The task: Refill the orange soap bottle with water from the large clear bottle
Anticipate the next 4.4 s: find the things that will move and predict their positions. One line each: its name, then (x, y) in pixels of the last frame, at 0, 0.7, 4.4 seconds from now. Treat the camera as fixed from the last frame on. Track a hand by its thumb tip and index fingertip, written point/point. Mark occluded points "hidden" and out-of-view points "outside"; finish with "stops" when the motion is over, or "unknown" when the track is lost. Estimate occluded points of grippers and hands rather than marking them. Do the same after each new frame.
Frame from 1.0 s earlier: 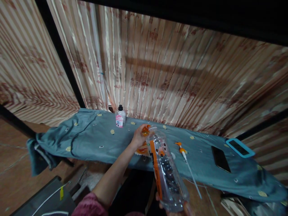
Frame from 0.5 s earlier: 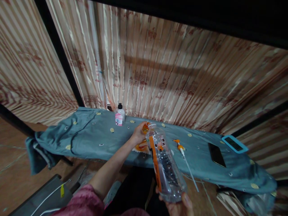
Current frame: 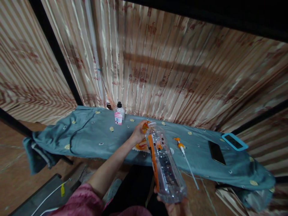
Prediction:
right hand: (185, 197)/(171, 179) (178, 196)/(174, 181) unknown

